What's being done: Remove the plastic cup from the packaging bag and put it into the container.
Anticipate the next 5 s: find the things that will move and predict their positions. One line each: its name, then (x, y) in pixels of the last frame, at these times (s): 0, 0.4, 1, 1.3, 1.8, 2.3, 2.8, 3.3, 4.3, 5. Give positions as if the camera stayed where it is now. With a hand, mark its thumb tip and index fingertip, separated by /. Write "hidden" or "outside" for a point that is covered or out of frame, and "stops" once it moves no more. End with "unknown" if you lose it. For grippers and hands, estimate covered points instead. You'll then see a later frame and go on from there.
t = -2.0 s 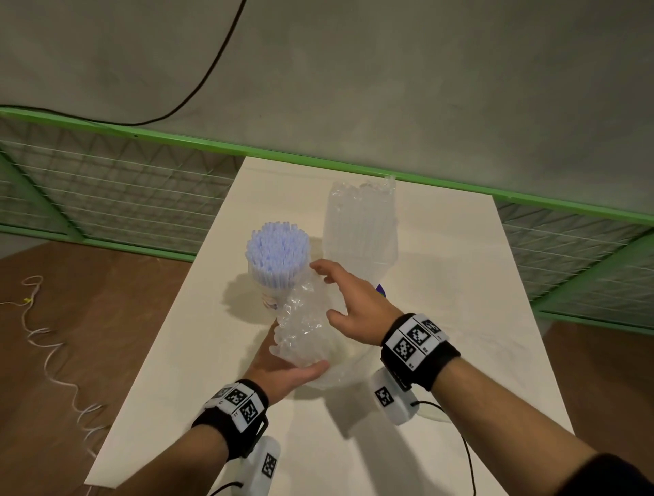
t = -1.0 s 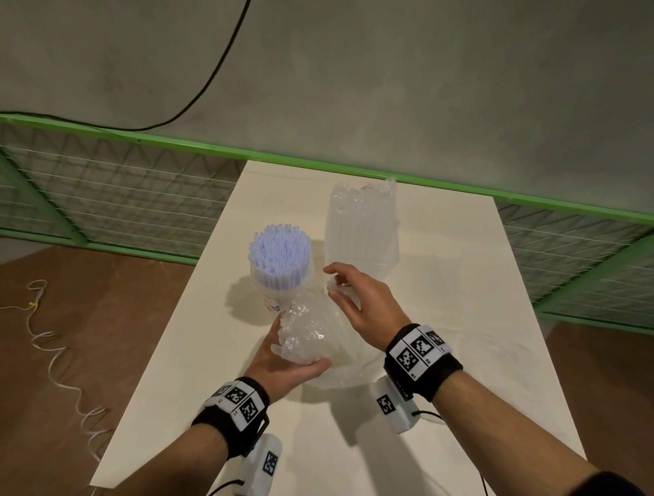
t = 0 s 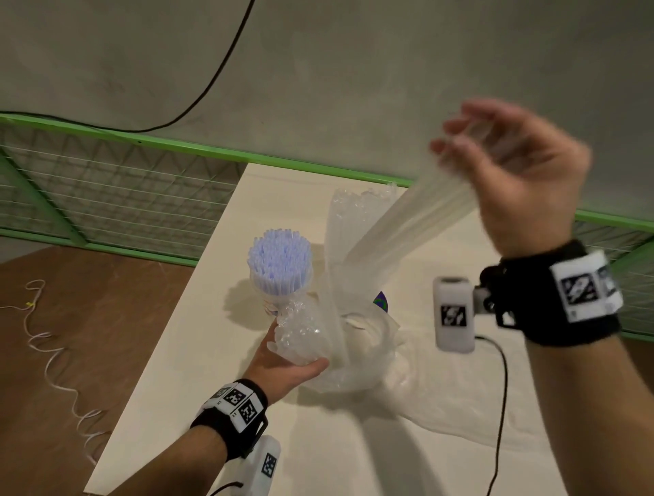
clear plastic packaging bag: (353, 358) (353, 358) (353, 358) (353, 358) (353, 358) (353, 358) (353, 358) (353, 358) (353, 358) (333, 355)
handful of clear wrapped straws: (424, 213) (379, 228) hidden hidden hidden hidden hidden hidden hidden hidden
handful of clear wrapped straws: hidden hidden hidden hidden hidden (332, 313) (345, 305) (360, 298) (374, 236) hidden
left hand: (326, 363)/(309, 326) (326, 363)/(307, 326) (326, 364)/(307, 329) (324, 365)/(308, 333) (328, 367)/(311, 327) (319, 360)/(307, 327) (323, 356)/(308, 319) (322, 354)/(306, 324) stops
right hand: (448, 144)/(464, 111) (370, 186)/(368, 168) (359, 242)/(345, 211) (347, 264)/(328, 255) (327, 325)/(299, 289) (314, 318)/(309, 303) (343, 303)/(329, 283) (353, 263)/(356, 247) (363, 205)/(359, 196) (320, 401)/(334, 302)

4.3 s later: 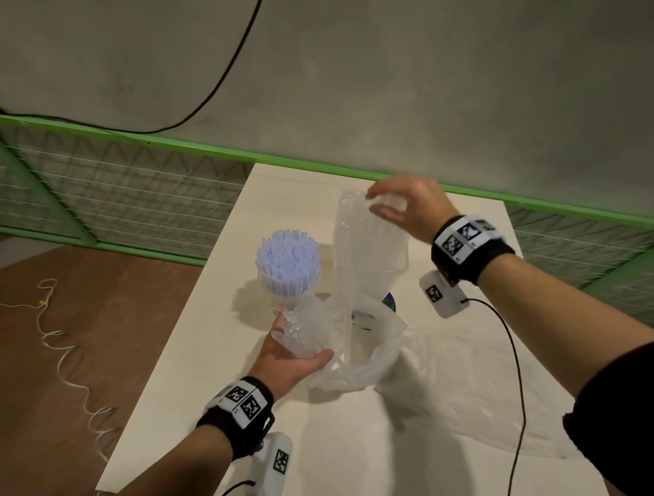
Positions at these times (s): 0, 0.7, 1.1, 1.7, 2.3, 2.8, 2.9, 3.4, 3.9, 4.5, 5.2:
clear plastic packaging bag: (359, 358) (345, 361) (343, 344) (356, 370) stops
handful of clear wrapped straws: hidden hidden hidden hidden (348, 299) (354, 309) (357, 304) (341, 304) (351, 305) (436, 207) (399, 219)
left hand: (330, 354)/(312, 322) (329, 351)/(315, 318) (324, 348)/(311, 322) (330, 349)/(315, 312) (334, 346)/(313, 309) (335, 348)/(318, 313) (338, 348)/(317, 311) (340, 345)/(319, 311) (340, 344)/(323, 309) (338, 343)/(323, 311) (334, 345)/(318, 313)
right hand: (371, 206)/(367, 197) (328, 403)/(342, 303) (322, 352)/(346, 279) (323, 330)/(316, 305) (337, 303)/(342, 290) (346, 302)/(340, 295) (347, 295)/(343, 287) (326, 307)/(314, 293) (339, 304)/(333, 291) (469, 128)/(484, 101) (391, 175)/(391, 159)

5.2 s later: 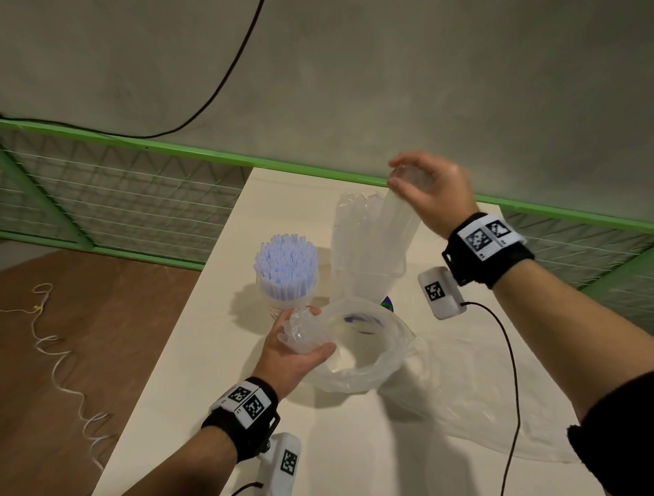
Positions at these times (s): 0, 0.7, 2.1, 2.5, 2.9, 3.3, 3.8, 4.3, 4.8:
handful of clear wrapped straws: hidden hidden (363, 329) (377, 316) (417, 199) (399, 209) hidden hidden hidden
left hand: (333, 349)/(317, 317) (335, 348)/(319, 318) (328, 332)/(324, 327) (330, 324)/(327, 326) (327, 323)/(326, 326) (326, 325)/(325, 326) (329, 325)/(325, 329) stops
right hand: (389, 180)/(389, 164) (361, 257)/(356, 223) (343, 325)/(346, 325) (369, 282)/(374, 277) (446, 120)/(459, 111) (397, 154)/(402, 149) (357, 261)/(349, 231) (331, 245)/(330, 234) (329, 240)/(323, 213)

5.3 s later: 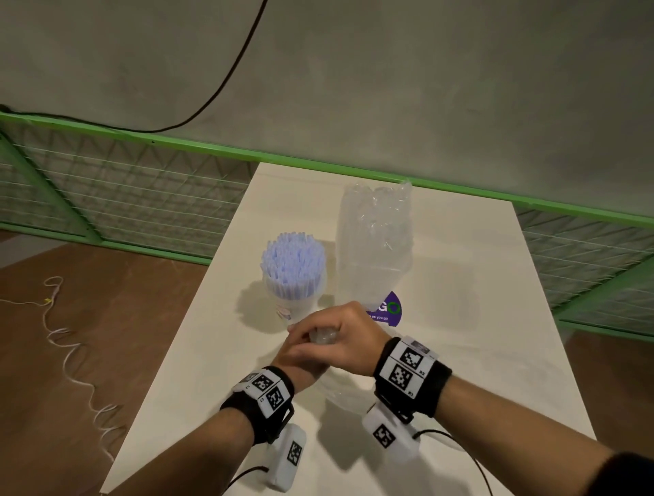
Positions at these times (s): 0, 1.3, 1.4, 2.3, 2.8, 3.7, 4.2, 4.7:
bundle of clear wrapped straws: (323, 334) (430, 223) (424, 220) (404, 227) hidden hidden hidden hidden
right hand: (293, 348)/(294, 338) (480, 143)/(479, 151) (465, 140)/(465, 148) (413, 150)/(413, 155) (345, 239)/(340, 216) (398, 206)/(413, 192) (393, 227)/(395, 186) (379, 244)/(385, 211)

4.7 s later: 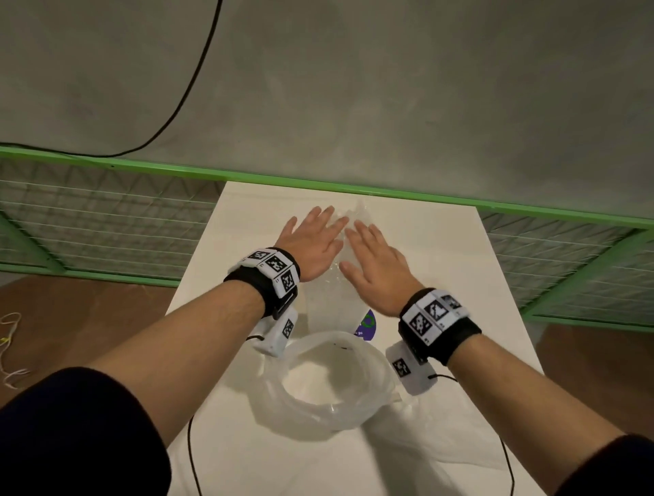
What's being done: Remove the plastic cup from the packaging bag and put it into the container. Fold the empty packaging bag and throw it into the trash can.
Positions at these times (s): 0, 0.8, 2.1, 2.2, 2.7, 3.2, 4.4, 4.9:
clear plastic packaging bag: (330, 380) (330, 380) (331, 385) (331, 383) (380, 394) (362, 377) (366, 294) (385, 292)
left hand: (338, 238)/(344, 214) (324, 233)/(330, 214) (284, 378)/(292, 365) (285, 373)/(294, 373) (374, 428)/(366, 364) (326, 331)/(342, 329) (274, 282)/(274, 241) (287, 362)/(299, 249)
right hand: (343, 261)/(348, 227) (356, 238)/(348, 221) (380, 383)/(382, 378) (380, 382)/(384, 382) (383, 345)/(390, 344) (436, 327)/(427, 318) (464, 352)/(479, 278) (490, 320)/(484, 273)

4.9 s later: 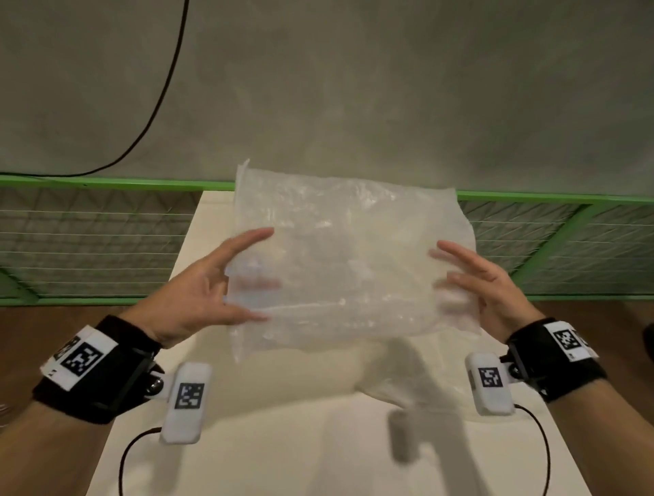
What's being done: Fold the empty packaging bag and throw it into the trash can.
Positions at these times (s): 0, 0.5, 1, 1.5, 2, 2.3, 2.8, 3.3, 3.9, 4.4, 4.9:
clear plastic packaging bag: (353, 261) (346, 279) (337, 256) (338, 294) (348, 258) (351, 259) (387, 247) (396, 290) (361, 251) (354, 264) (365, 310)
left hand: (272, 328)/(275, 230) (296, 317)/(294, 230) (360, 282)/(340, 233) (318, 298)/(335, 263) (302, 279)/(279, 221) (314, 263)/(316, 237) (329, 285)/(307, 212) (345, 270)/(324, 275) (336, 286)/(318, 233) (316, 264)/(288, 216) (301, 289)/(333, 291)
right hand: (446, 279)/(439, 242) (424, 292)/(398, 236) (352, 335)/(328, 243) (397, 276)/(373, 259) (411, 164)/(408, 181) (380, 244)/(364, 252) (412, 248)/(410, 237) (424, 266)/(417, 267) (407, 247)/(414, 181) (373, 265)/(356, 254) (384, 285)/(373, 278)

